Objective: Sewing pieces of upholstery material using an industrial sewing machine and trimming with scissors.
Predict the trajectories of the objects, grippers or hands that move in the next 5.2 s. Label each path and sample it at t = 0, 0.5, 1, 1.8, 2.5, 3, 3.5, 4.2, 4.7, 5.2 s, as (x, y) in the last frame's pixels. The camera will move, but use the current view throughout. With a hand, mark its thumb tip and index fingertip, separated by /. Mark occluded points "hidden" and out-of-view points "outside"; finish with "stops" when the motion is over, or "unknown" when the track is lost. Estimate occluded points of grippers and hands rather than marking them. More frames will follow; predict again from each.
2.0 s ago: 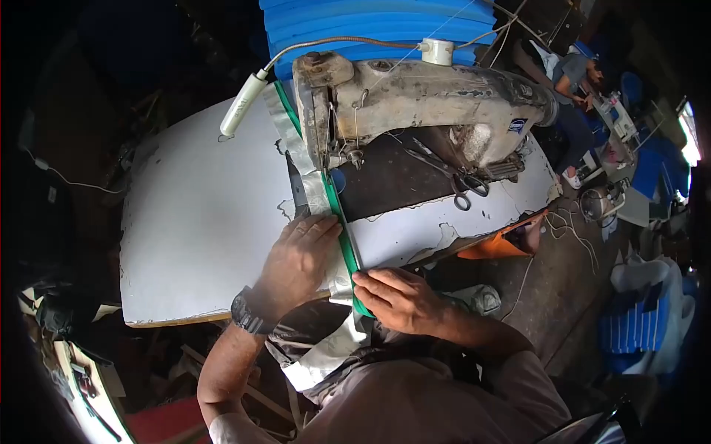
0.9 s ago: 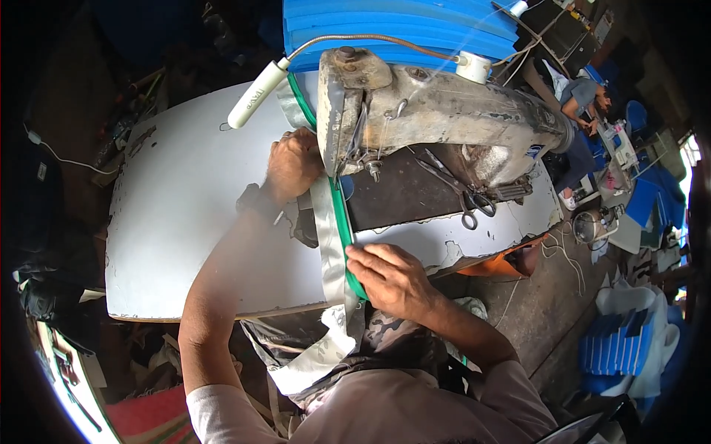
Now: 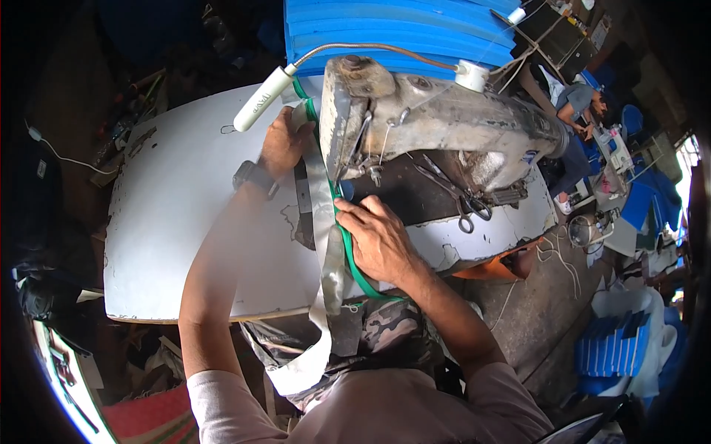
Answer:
silver-white fabric strip: (325, 244) (326, 258) (347, 298) (341, 289) (333, 278) (329, 267) (328, 260) (325, 249) (323, 241) (326, 250)
green binding tape: (348, 246) (361, 243) (361, 243) (366, 271) (343, 255) (340, 250) (340, 245) (339, 233) (338, 220) (344, 252)
left hand: (308, 127)/(298, 114) (272, 335)/(272, 329) (350, 358)/(375, 350) (370, 386)/(379, 391) (363, 386)/(375, 393) (311, 168)/(319, 155) (318, 169)/(322, 154) (316, 140)/(320, 128) (318, 118)/(321, 106) (315, 100)/(319, 94)
right hand: (354, 232)/(343, 219) (325, 355)/(342, 340) outside/(373, 439) (382, 278)/(370, 271) (372, 324)/(357, 305) (363, 327)/(354, 315) (363, 320)/(355, 310) (354, 284)/(347, 274) (347, 252)/(340, 240) (350, 235)/(340, 220)

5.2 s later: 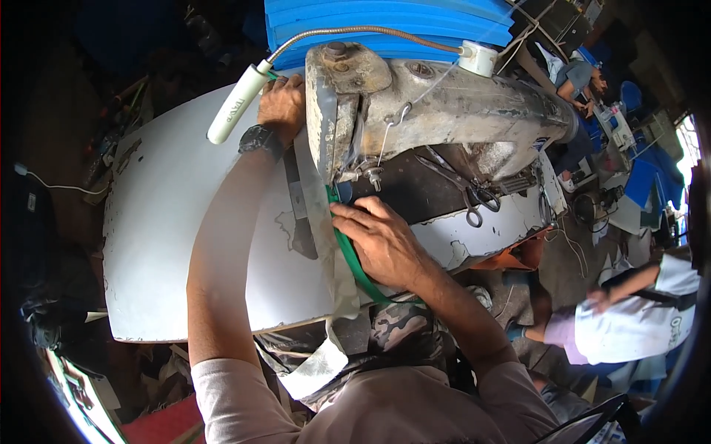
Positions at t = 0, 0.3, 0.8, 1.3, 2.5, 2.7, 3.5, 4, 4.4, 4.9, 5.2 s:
silver-white fabric strip: (328, 253) (337, 266) (327, 252) (345, 304) (339, 289) (336, 286) (332, 263) (330, 254) (325, 247) (325, 243) (322, 250)
green binding tape: (347, 250) (360, 243) (360, 243) (360, 243) (349, 269) (347, 265) (345, 246) (343, 238) (339, 229) (339, 214) (338, 247)
left hand: (304, 92)/(308, 85) (264, 155)/(263, 139) (270, 338)/(268, 326) (376, 399)/(384, 395) (382, 394)/(387, 393) (373, 398)/(382, 400) (315, 166)/(319, 155) (311, 137)/(314, 122) (306, 117)/(309, 104) (306, 95)/(308, 85) (293, 90)/(293, 83)
right hand: (352, 237)/(340, 222) (379, 235)/(372, 218) (319, 345)/(333, 340) (410, 436)/(409, 419) (376, 327)/(364, 313) (380, 332)/(364, 318) (385, 336)/(368, 324) (370, 305)/(355, 293) (360, 277)/(346, 265) (353, 250)/(342, 233) (348, 242)/(334, 225)

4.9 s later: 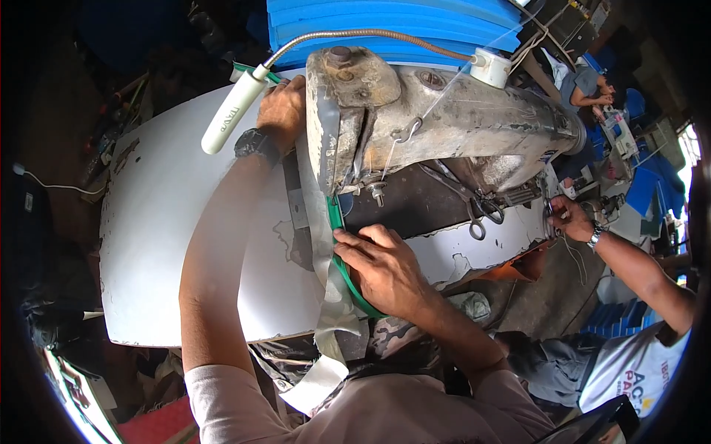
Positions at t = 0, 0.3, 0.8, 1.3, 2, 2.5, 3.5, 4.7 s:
silver-white fabric strip: (322, 255) (319, 263) (340, 295) (365, 360) (346, 316) (341, 317) (340, 312) (330, 282)
green binding tape: (337, 225) (335, 260) (356, 275) (374, 284) (374, 284) (361, 308) (356, 302) (345, 271)
left hand: (305, 100)/(307, 90) (292, 95)/(292, 87) (345, 339)/(334, 339) outside (386, 421)/(395, 420) (378, 408)/(389, 407) (378, 417)/(386, 415) (309, 178)/(315, 160)
right hand: (351, 265)/(340, 248) (346, 257)/(332, 240) (357, 255)/(337, 245) (382, 441)/(361, 434) (405, 276)/(388, 276) (377, 341)/(371, 337) (371, 349)/(368, 339) (381, 357)/(367, 348)

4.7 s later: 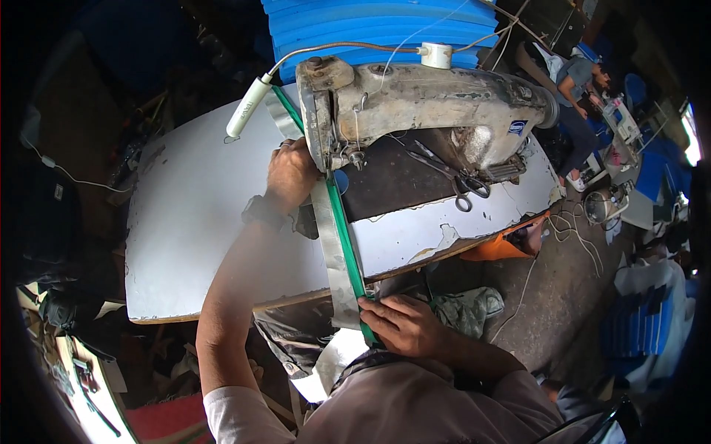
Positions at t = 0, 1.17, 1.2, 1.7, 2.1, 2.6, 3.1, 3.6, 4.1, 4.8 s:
silver-white fabric strip: (333, 255) (327, 241) (326, 241) (325, 238) (334, 250) (342, 279) (343, 274) (343, 260) (338, 267) (329, 256)
green binding tape: (345, 244) (340, 222) (338, 221) (340, 236) (355, 245) (363, 251) (363, 251) (358, 250) (350, 250) (342, 242)
left hand: (316, 170)/(320, 156) (309, 126)/(312, 115) (309, 125)/(311, 115) (308, 104)/(309, 99) (295, 144)/(290, 133) (385, 422)/(374, 415) (369, 342)/(385, 340) (383, 356)/(386, 355) (380, 352)/(384, 354) (304, 173)/(307, 161)
right hand: (381, 327)/(365, 314) (355, 266)/(347, 250) (354, 264)/(346, 248) (350, 239)/(344, 226) (356, 224)/(349, 211) (358, 404)/(379, 380) (389, 435)/(405, 422) (373, 243)/(357, 236) (368, 293)/(362, 279) (366, 298)/(355, 288)

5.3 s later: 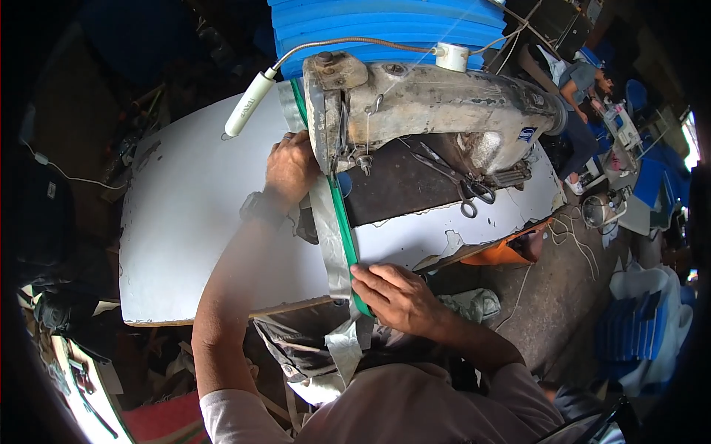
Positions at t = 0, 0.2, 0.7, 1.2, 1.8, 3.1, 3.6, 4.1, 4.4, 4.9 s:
silver-white fabric strip: (332, 251) (328, 248) (329, 243) (333, 262) (352, 292) (342, 289) (341, 285) (335, 271) (335, 263) (335, 254)
green binding tape: (345, 235) (342, 228) (344, 241) (349, 243) (369, 257) (357, 277) (355, 273) (350, 262) (349, 252) (347, 237)
left hand: (314, 164)/(318, 146) (315, 153)/(318, 132) (310, 118)/(312, 110) (297, 128)/(291, 112) (382, 435)/(379, 425) (384, 384)/(389, 387) (390, 384)/(384, 393) (298, 183)/(302, 173) (317, 165)/(320, 153) (313, 145)/(315, 127)
right hand: (371, 297)/(358, 282) (364, 280)/(351, 265) (352, 241)/(344, 226) (352, 223)/(341, 208) (370, 339)/(395, 346) (376, 310)/(368, 302) (380, 317)/(370, 306) (377, 329)/(366, 317) (381, 333)/(371, 321) (376, 301)/(363, 289)

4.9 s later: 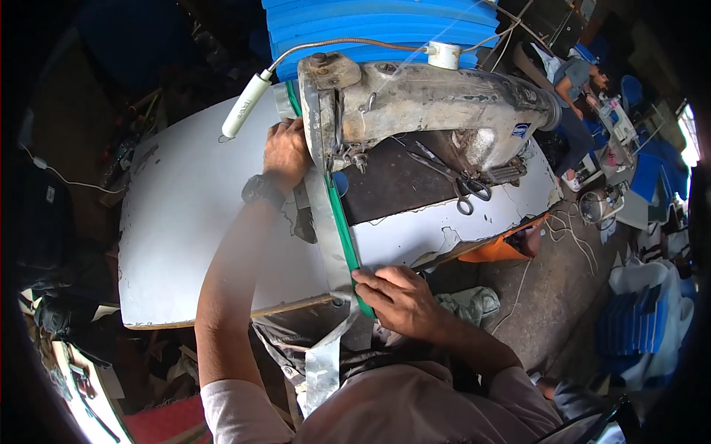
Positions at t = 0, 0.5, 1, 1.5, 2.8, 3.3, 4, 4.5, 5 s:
silver-white fabric strip: (332, 253) (323, 244) (328, 238) (331, 205) (338, 287) (343, 276) (338, 282) (334, 267) (331, 262)
green binding tape: (344, 236) (334, 222) (345, 244) (314, 242) (370, 263) (369, 263) (351, 268) (350, 258) (345, 251)
left hand: (308, 146)/(310, 129) (299, 119)/(300, 105) (313, 101)/(314, 85) (535, 200)/(539, 169) (378, 396)/(384, 393) (399, 388)/(396, 387) (386, 382)/(388, 388) (300, 196)/(306, 185) (311, 166)/(314, 156)
right hand: (375, 300)/(361, 288) (354, 259)/(343, 247) (352, 229)/(342, 219) (314, 218)/(317, 209) (403, 323)/(407, 317) (388, 285)/(378, 277) (376, 325)/(365, 312) (376, 331)/(367, 320) (381, 334)/(365, 322)

